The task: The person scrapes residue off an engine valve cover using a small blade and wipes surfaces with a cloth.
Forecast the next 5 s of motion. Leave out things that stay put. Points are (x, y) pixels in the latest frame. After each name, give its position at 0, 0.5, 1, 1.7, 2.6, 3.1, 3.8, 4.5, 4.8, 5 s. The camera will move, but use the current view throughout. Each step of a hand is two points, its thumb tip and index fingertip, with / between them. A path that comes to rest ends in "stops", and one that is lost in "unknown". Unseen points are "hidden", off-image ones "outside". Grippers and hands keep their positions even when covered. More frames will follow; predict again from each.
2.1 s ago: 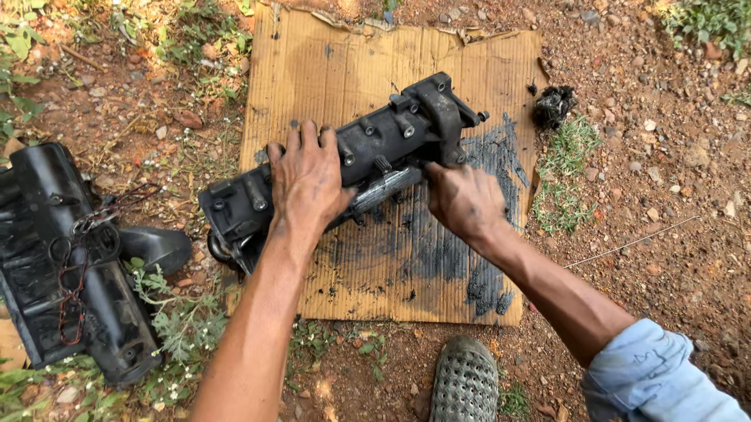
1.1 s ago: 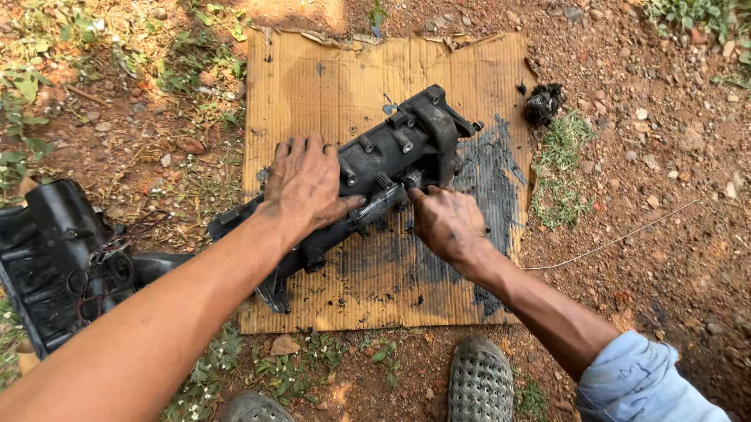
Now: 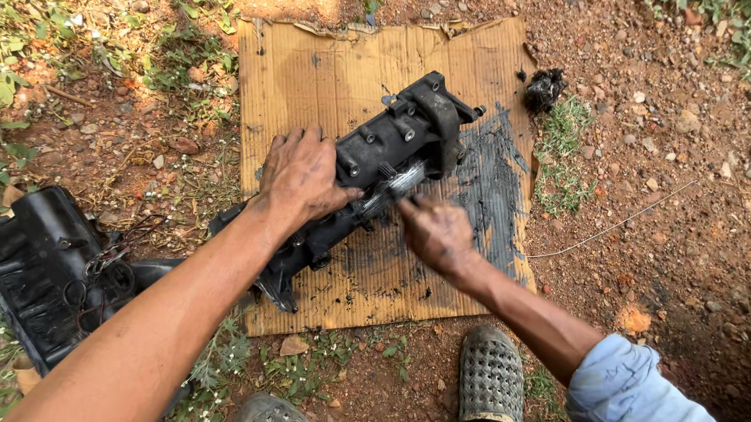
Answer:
small scraper blade: (393, 197) (394, 205) (397, 203) (424, 165) (396, 179) (398, 181) (383, 196) (429, 172) (420, 176) (423, 170)
right hand: (411, 210)/(398, 195) (411, 207)/(401, 191) (412, 205)/(410, 184) (436, 178)/(425, 180) (418, 188)/(406, 177) (412, 203)/(402, 191) (405, 196)/(396, 192) (428, 191)/(418, 182) (443, 178)/(427, 173) (452, 182)/(431, 171)

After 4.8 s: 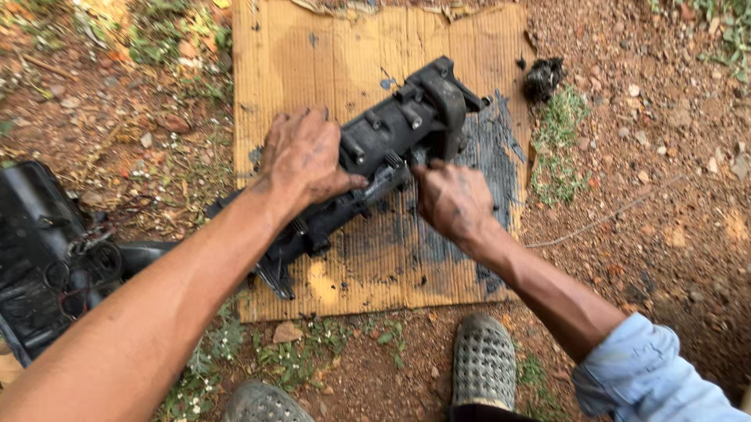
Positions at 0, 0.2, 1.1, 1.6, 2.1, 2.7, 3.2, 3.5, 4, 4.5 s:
small scraper blade: (418, 162) (421, 155) (434, 152) (429, 158) (425, 154) (445, 164) (424, 166) (401, 173) (367, 201) (411, 195)
left hand: (365, 191)/(319, 151) (366, 189)/(322, 147) (363, 190)/(324, 142) (360, 188)/(315, 145) (367, 187)/(331, 129) (364, 189)/(325, 131) (354, 181)/(315, 136) (355, 175)/(315, 136) (354, 170)/(318, 143) (361, 161)/(306, 120)
right hand: (441, 164)/(424, 159) (450, 169)/(428, 157) (453, 170)/(437, 150) (440, 171)/(430, 155) (438, 173)/(422, 153) (455, 184)/(447, 170) (429, 185)/(431, 197) (400, 194)/(406, 197) (375, 211)/(371, 233) (423, 208)/(415, 213)

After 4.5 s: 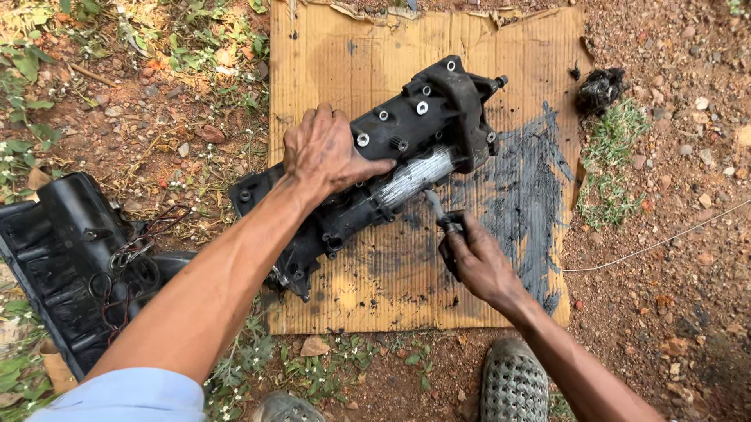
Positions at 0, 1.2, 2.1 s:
black engine valve cover: (368, 176) (413, 134) (397, 121)
small scraper blade: (440, 215) (429, 152) (395, 166)
left hand: (390, 177)/(336, 132) (413, 110)/(374, 106) (311, 208)/(303, 186)
right hand: (452, 229)/(443, 233) (438, 159)/(442, 175) (408, 165)/(420, 180)

